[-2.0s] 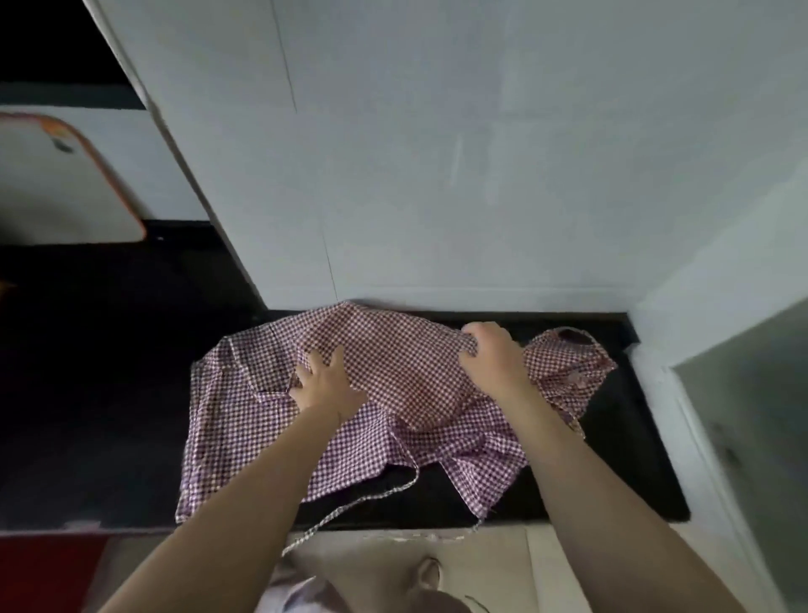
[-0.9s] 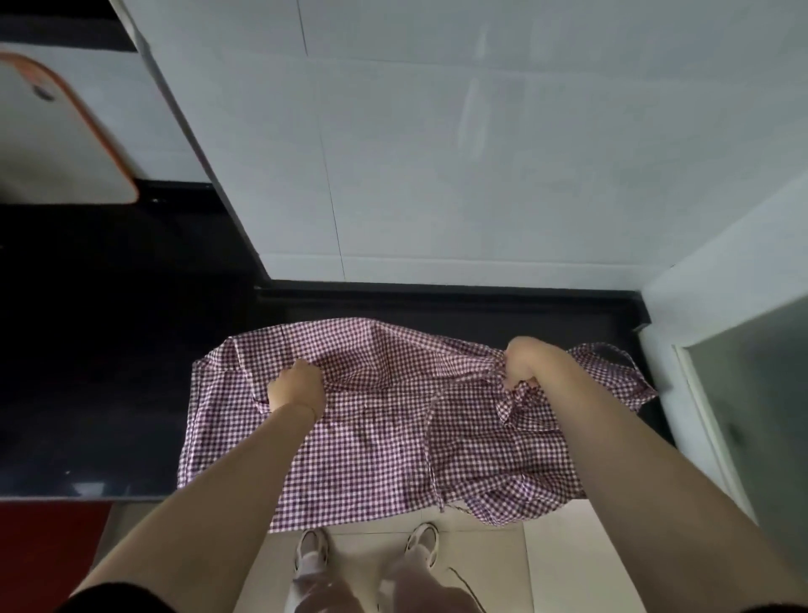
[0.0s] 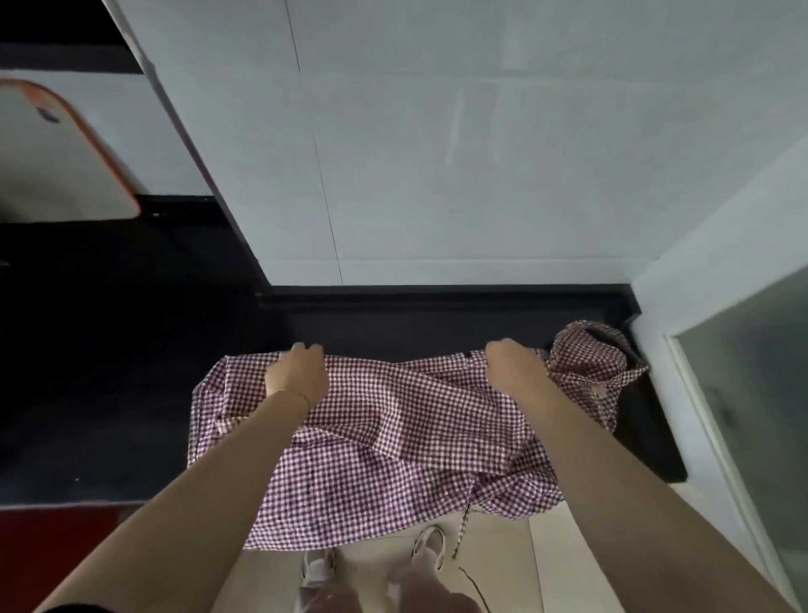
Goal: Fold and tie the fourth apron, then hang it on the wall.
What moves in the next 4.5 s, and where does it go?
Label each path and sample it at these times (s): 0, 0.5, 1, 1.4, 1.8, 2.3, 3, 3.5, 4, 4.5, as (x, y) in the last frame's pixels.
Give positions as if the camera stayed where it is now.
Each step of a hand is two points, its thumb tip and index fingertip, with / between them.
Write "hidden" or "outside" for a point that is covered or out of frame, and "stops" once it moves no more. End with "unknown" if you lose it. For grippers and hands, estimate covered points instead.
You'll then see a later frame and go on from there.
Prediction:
red and white checkered apron: (407, 436) (408, 446) (406, 379) (402, 381) (399, 379) (427, 358) (424, 356) (412, 412) (421, 407) (415, 403)
left hand: (312, 367)/(314, 359) (313, 389)/(313, 385) (336, 364)/(329, 349) (325, 451)/(336, 473) (336, 446)/(340, 414) (363, 401)/(359, 350) (389, 407)/(364, 362) (353, 516)/(333, 510) (372, 426)/(339, 402) (345, 378)/(348, 389)
right hand: (493, 361)/(493, 354) (485, 383)/(487, 381) (461, 352)/(464, 365) (448, 472)/(462, 483) (449, 476)/(455, 471) (513, 365)/(515, 348) (465, 384)/(465, 377) (437, 487)/(448, 485) (473, 472)/(507, 405) (475, 365)/(475, 381)

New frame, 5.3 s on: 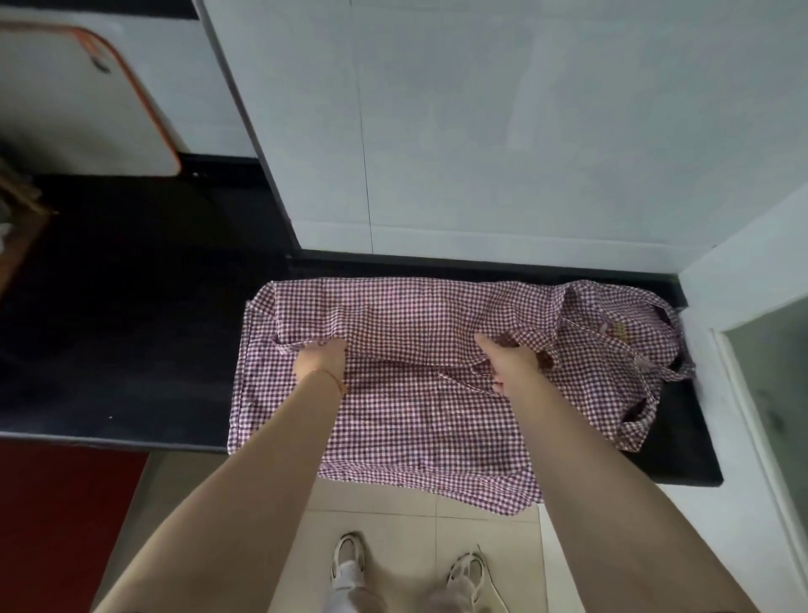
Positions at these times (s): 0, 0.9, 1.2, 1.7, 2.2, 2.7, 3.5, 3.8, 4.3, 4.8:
red and white checkered apron: (436, 383) (444, 351) (447, 325) (427, 387) (416, 394) (436, 366) (440, 357) (445, 372) (439, 375) (468, 357)
left hand: (340, 342)/(333, 351) (328, 205)/(328, 202) (315, 87)/(335, 88) (282, 283)/(296, 297) (360, 408)/(348, 381) (419, 416)/(399, 372) (349, 385)/(353, 383) (357, 313)/(355, 321) (367, 420)/(360, 414) (413, 419)/(410, 400)
right hand: (476, 333)/(502, 356) (554, 192)/(551, 191) (596, 83)/(614, 94) (597, 289)/(574, 297) (498, 400)/(504, 393) (482, 409)/(505, 363) (506, 390)/(504, 380) (552, 320)/(542, 323) (489, 420)/(500, 417) (496, 416)/(501, 393)

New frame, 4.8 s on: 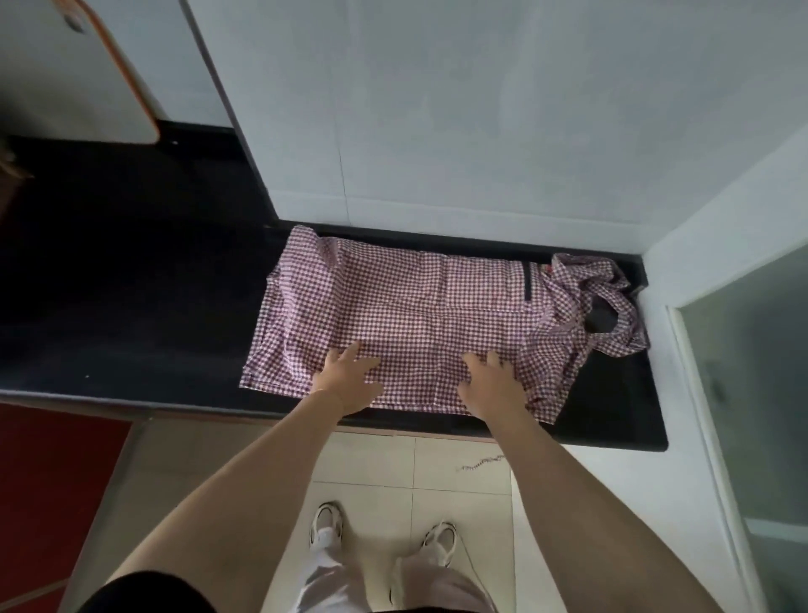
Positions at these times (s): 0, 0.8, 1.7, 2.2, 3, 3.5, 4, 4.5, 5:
red and white checkered apron: (436, 326) (418, 318) (426, 312) (428, 319) (428, 324) (428, 328) (427, 331) (431, 335) (432, 340)
left hand: (380, 382)/(379, 366) (291, 249)/(295, 261) (291, 260)/(291, 264) (294, 301)/(293, 306) (263, 344)/(256, 356) (272, 351)/(266, 363) (267, 340)/(271, 357) (263, 365)/(268, 366) (350, 381)/(351, 342)
right hand: (460, 381)/(466, 361) (323, 270)/(324, 284) (363, 307)/(390, 267) (357, 331)/(377, 299) (383, 343)/(400, 331) (424, 387)/(432, 395) (430, 385)/(436, 387) (435, 405)/(445, 400) (383, 382)/(401, 345)

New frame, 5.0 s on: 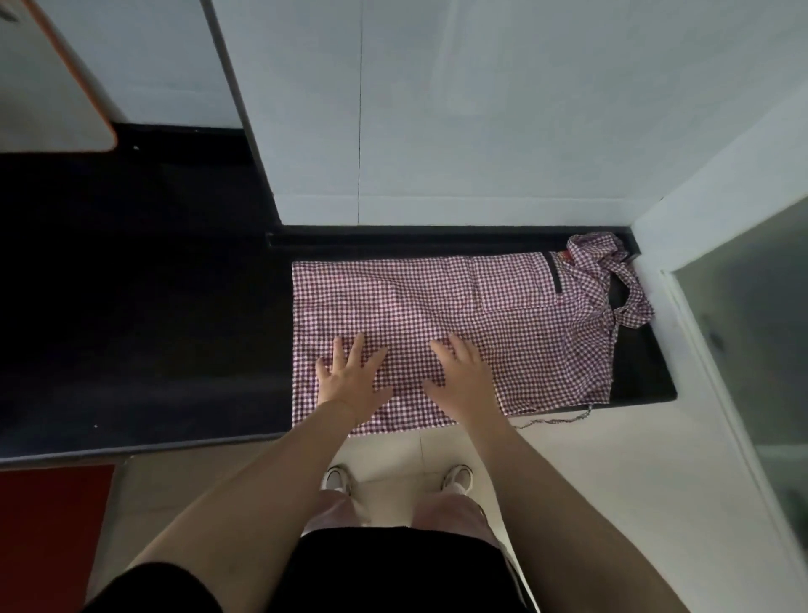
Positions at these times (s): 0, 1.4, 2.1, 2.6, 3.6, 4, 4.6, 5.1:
red and white checkered apron: (467, 331) (299, 349) (305, 341) (292, 340) (315, 325) stops
left hand: (391, 384)/(383, 344) (352, 319)/(336, 296) (404, 315)/(360, 274) (405, 347)/(366, 277) (416, 346)/(381, 274) stops
right hand: (425, 380)/(435, 340) (529, 300)/(539, 292) (590, 289)/(604, 286) (502, 269)/(494, 271) (532, 242)/(529, 252) (550, 299)/(559, 306) (557, 260)/(553, 271) (521, 272)/(545, 267)

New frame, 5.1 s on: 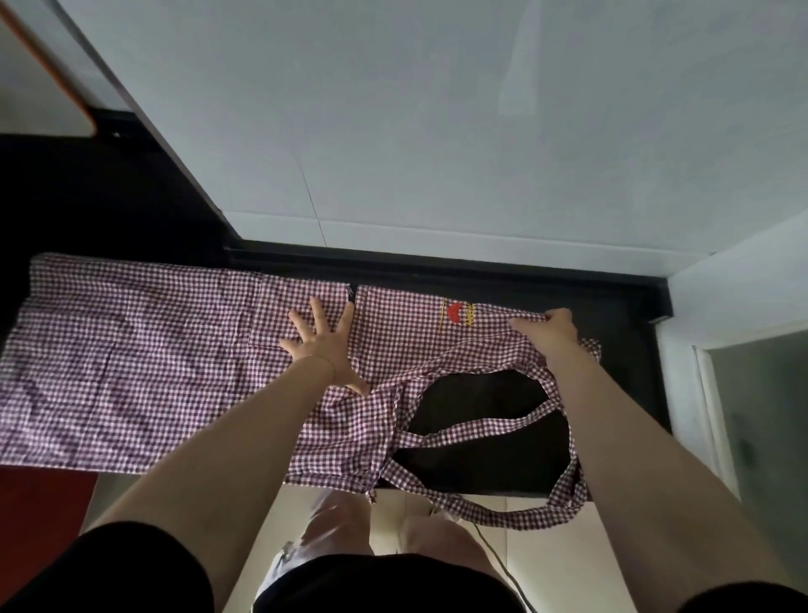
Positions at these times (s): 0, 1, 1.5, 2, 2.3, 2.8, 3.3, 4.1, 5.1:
red and white checkered apron: (259, 360) (297, 350) (308, 357) (283, 361) (279, 361) (277, 364) (287, 361) (331, 358) (329, 380)
left hand: (370, 393)/(347, 304) (406, 359)/(376, 294) (366, 388)/(355, 349) (355, 404)/(359, 351) (359, 400)/(363, 351) (358, 467)/(357, 369) (376, 366)/(377, 332) (440, 368)/(417, 319) (288, 455)/(275, 417)
right hand: (509, 323)/(545, 317) (572, 332)/(587, 305) (428, 412)/(435, 413) (403, 429)/(407, 448) (404, 478)/(410, 486) (402, 433)/(423, 390) (421, 374)/(433, 343) (580, 349)/(606, 321) (294, 480)/(320, 421)

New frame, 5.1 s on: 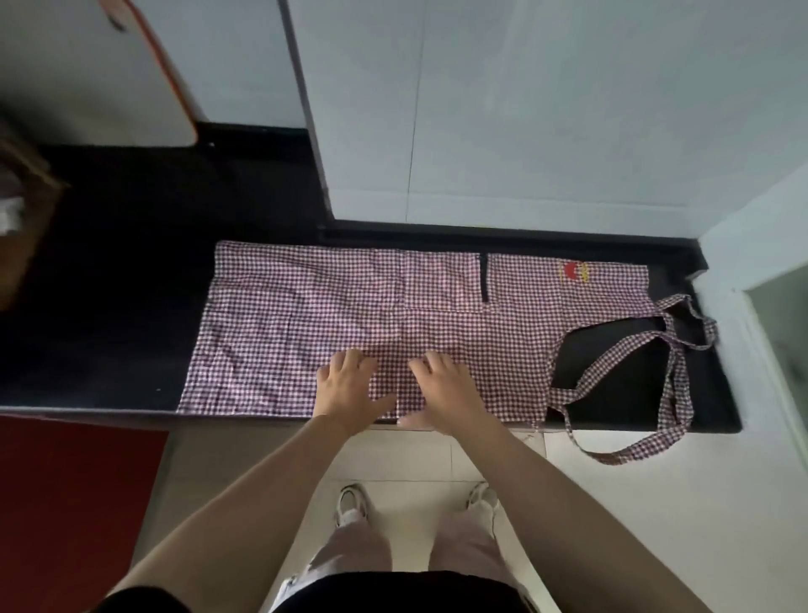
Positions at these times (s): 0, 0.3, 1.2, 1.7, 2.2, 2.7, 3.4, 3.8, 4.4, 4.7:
red and white checkered apron: (423, 329) (414, 335) (412, 308) (425, 283) (422, 303) (421, 299) (438, 292) (423, 292) (430, 301) (440, 298)
left hand: (394, 393)/(375, 365) (353, 419)/(367, 368) (275, 315)/(275, 309) (292, 250)/(292, 251) (322, 270)/(314, 273) (330, 264)/(321, 264) (265, 266)/(264, 266) (321, 272)/(323, 266) (479, 302)/(459, 269) (481, 315)/(461, 262)
right hand: (400, 415)/(415, 367) (423, 425)/(417, 388) (471, 307)/(478, 311) (466, 252)/(465, 261) (445, 281)/(451, 275) (432, 256)/(437, 256) (346, 310)/(341, 263) (358, 293)/(353, 263) (513, 290)/(520, 265) (548, 273)/(548, 278)

